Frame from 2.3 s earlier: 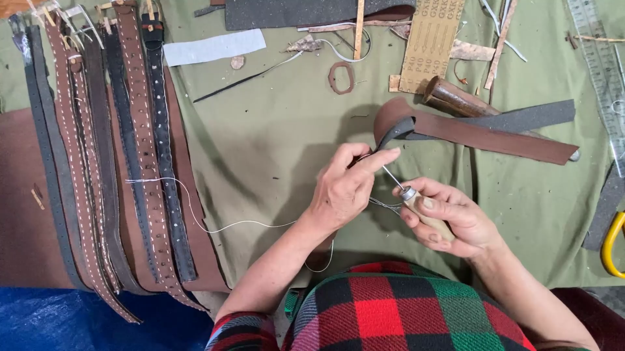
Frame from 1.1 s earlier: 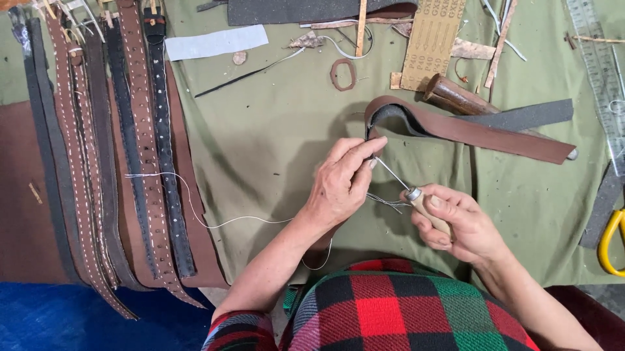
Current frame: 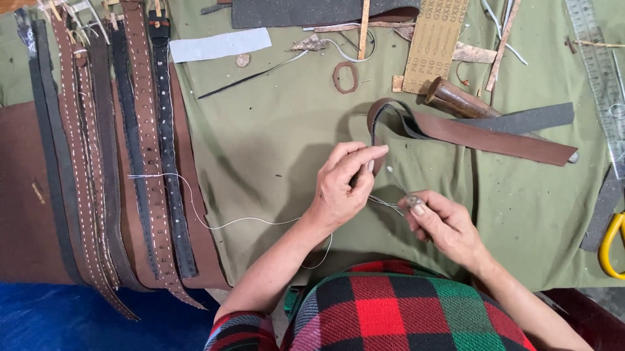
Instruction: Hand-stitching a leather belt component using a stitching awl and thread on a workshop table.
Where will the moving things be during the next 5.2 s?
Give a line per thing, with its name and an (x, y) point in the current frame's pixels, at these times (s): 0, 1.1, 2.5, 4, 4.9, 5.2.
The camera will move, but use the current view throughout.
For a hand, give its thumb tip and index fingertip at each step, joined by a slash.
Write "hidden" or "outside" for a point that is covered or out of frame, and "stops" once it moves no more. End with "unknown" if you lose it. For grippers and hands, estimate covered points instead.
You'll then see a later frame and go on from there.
wooden-handled stitching awl: (416, 204) (450, 179) (439, 194) (482, 148) (435, 108) (452, 96)
brown leather strap with dark grey backing: (391, 107) (397, 122) (397, 125) (397, 120) (413, 81) (409, 78)
white stitching thread: (385, 203) (406, 179) (407, 180) (408, 164) (404, 115) (404, 106)
left hand: (365, 162)/(382, 149) (399, 188)/(397, 154) (403, 190)/(401, 155) (396, 176)/(393, 144) (399, 121)/(394, 95) (387, 118)/(380, 95)
right hand: (415, 205)/(404, 218) (414, 176)/(429, 174) (419, 177)/(428, 187) (440, 152)/(455, 156) (411, 116)/(422, 117) (424, 102)/(436, 103)

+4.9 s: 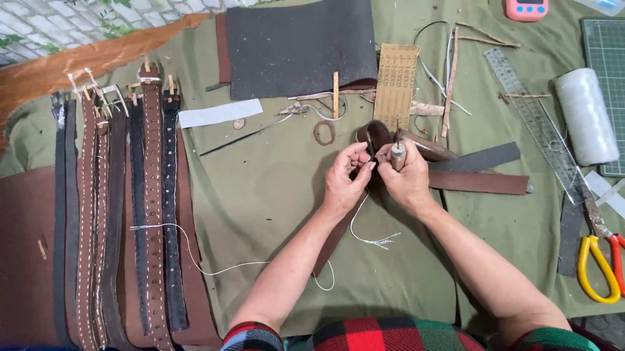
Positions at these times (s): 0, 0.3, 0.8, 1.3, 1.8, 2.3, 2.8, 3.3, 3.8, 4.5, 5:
wooden-handled stitching awl: (398, 152) (411, 141) (410, 143) (412, 144) (415, 139) (412, 140) (416, 139) (410, 148) (412, 141) (386, 162) (395, 166)
right hand: (381, 160)/(389, 160) (389, 148)/(398, 148) (382, 151)/(394, 156) (383, 153)/(397, 155) (387, 156)/(400, 151) (387, 158)/(398, 150) (389, 145)/(398, 150) (381, 153)/(395, 157) (385, 156)/(397, 151) (369, 170)/(377, 169) (368, 173)/(376, 184)

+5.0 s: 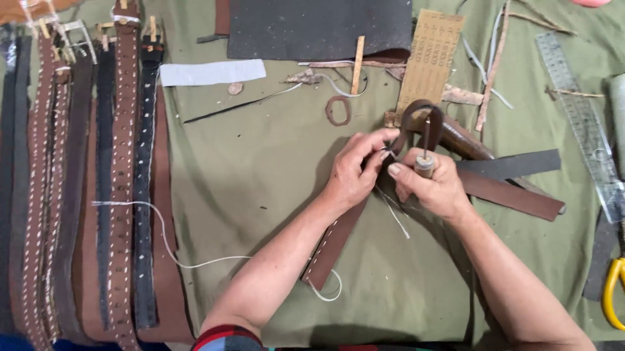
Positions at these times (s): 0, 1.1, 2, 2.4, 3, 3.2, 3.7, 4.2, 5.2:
wooden-handled stitching awl: (425, 164) (412, 183) hidden hidden (425, 172) (422, 175) (419, 163) (425, 150) (418, 161)
brown leather strap with dark grey backing: (420, 107) (415, 110) (407, 107) (404, 120) (401, 123) (395, 123) (389, 124) (387, 126) (384, 128)
white stitching thread: (392, 154) (396, 221) (433, 189) (452, 173) (395, 162) (390, 162) (387, 169) (393, 153) (383, 159)
left hand: (383, 149)/(392, 133) (388, 168)/(405, 151) (378, 149)/(382, 128) (382, 156)/(390, 133) (386, 158)/(390, 133) (382, 154)/(383, 135) (381, 143)/(383, 132) (376, 143)/(380, 133) (364, 139)/(369, 130)
right hand: (390, 168)/(398, 182) (378, 180)/(388, 191) unknown

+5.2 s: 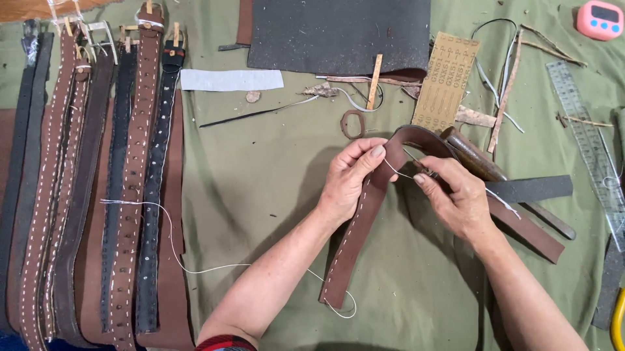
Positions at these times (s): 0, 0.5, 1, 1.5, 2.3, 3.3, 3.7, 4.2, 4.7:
wooden-handled stitching awl: (431, 175) (417, 179) (419, 181) hidden hidden hidden hidden hidden hidden
brown leather strap with dark grey backing: (398, 141) (395, 143) (407, 158) (420, 174) (452, 205) (446, 210) (447, 212) (447, 213) (443, 210)
white stitching thread: (396, 171) (394, 171) (402, 179) (414, 192) (441, 220) (436, 223) (434, 225) (434, 227) hidden
left hand: (380, 151)/(384, 142) (373, 150)/(377, 143) (390, 159)/(392, 151) (404, 167)/(407, 159) (433, 198)/(438, 189) (432, 204)/(435, 193) (435, 205)/(436, 193) (434, 210)/(429, 197) (432, 210)/(428, 201)
right hand: (415, 176)/(418, 160) (411, 181)/(409, 171) (412, 182)/(415, 170) (425, 181)/(411, 175) (461, 177)/(450, 181) (462, 186)/(441, 181) (461, 188)/(439, 184) (459, 189)/(438, 185) (452, 185)/(436, 183)

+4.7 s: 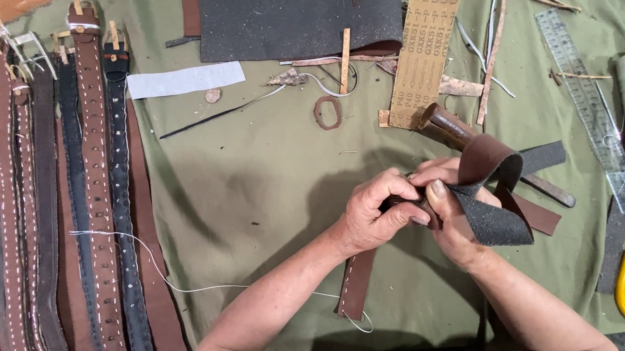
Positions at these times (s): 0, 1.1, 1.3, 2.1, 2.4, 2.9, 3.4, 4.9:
brown leather strap with dark grey backing: (430, 207) (445, 196) (444, 192) (444, 192) (435, 200) (443, 196) (427, 197) (417, 202)
white stitching thread: hidden (434, 212) (433, 212) (432, 208) (431, 207) (426, 210) (415, 207) (404, 215)
left hand: (418, 206)/(413, 196) (438, 196)/(430, 185) (436, 192)/(427, 183) (439, 191)/(431, 179) (408, 174)/(426, 186) (422, 183)/(428, 198) (414, 179)/(413, 195) (404, 188)/(402, 201)
right hand: (437, 180)/(419, 177) (469, 168)/(414, 155) (452, 157)/(410, 155) (453, 158)/(416, 161) (463, 157)/(425, 159) (474, 173)/(411, 163) (432, 160)/(403, 161) (442, 163)/(390, 157)

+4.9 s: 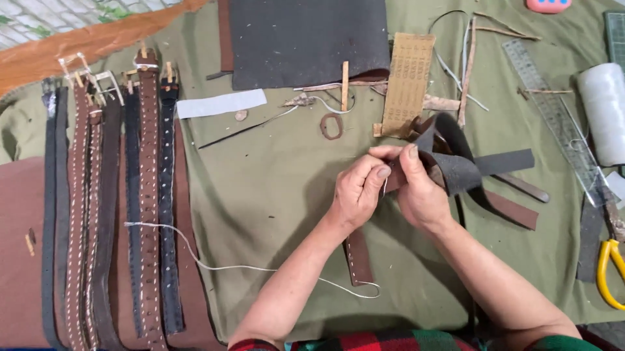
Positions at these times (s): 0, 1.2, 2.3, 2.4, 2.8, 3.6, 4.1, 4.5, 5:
wooden-handled stitching awl: hidden hidden (394, 165) (389, 169) (388, 169) (389, 195) (392, 168) stops
brown leather strap with dark grey backing: (395, 178) (393, 169) (380, 156) (380, 153) (375, 150) (375, 157) (379, 152) stops
white stitching thread: (385, 186) hidden (360, 186) (358, 188) (358, 184) (352, 193) (363, 177) (363, 192) (361, 192)
left hand: (383, 164)/(384, 177) (386, 170)/(382, 180) (362, 155)/(361, 147) (360, 154)/(360, 146) (359, 154)/(358, 154) (362, 158)/(363, 157) (341, 145)/(349, 145) (374, 168)/(367, 156) (370, 166)/(365, 161)
right hand: (412, 146)/(376, 147) (398, 141)/(371, 152) (383, 169)/(391, 158) (380, 176)/(386, 160) (381, 178)/(389, 159) (389, 182)/(376, 190) (390, 174)/(389, 164) stops

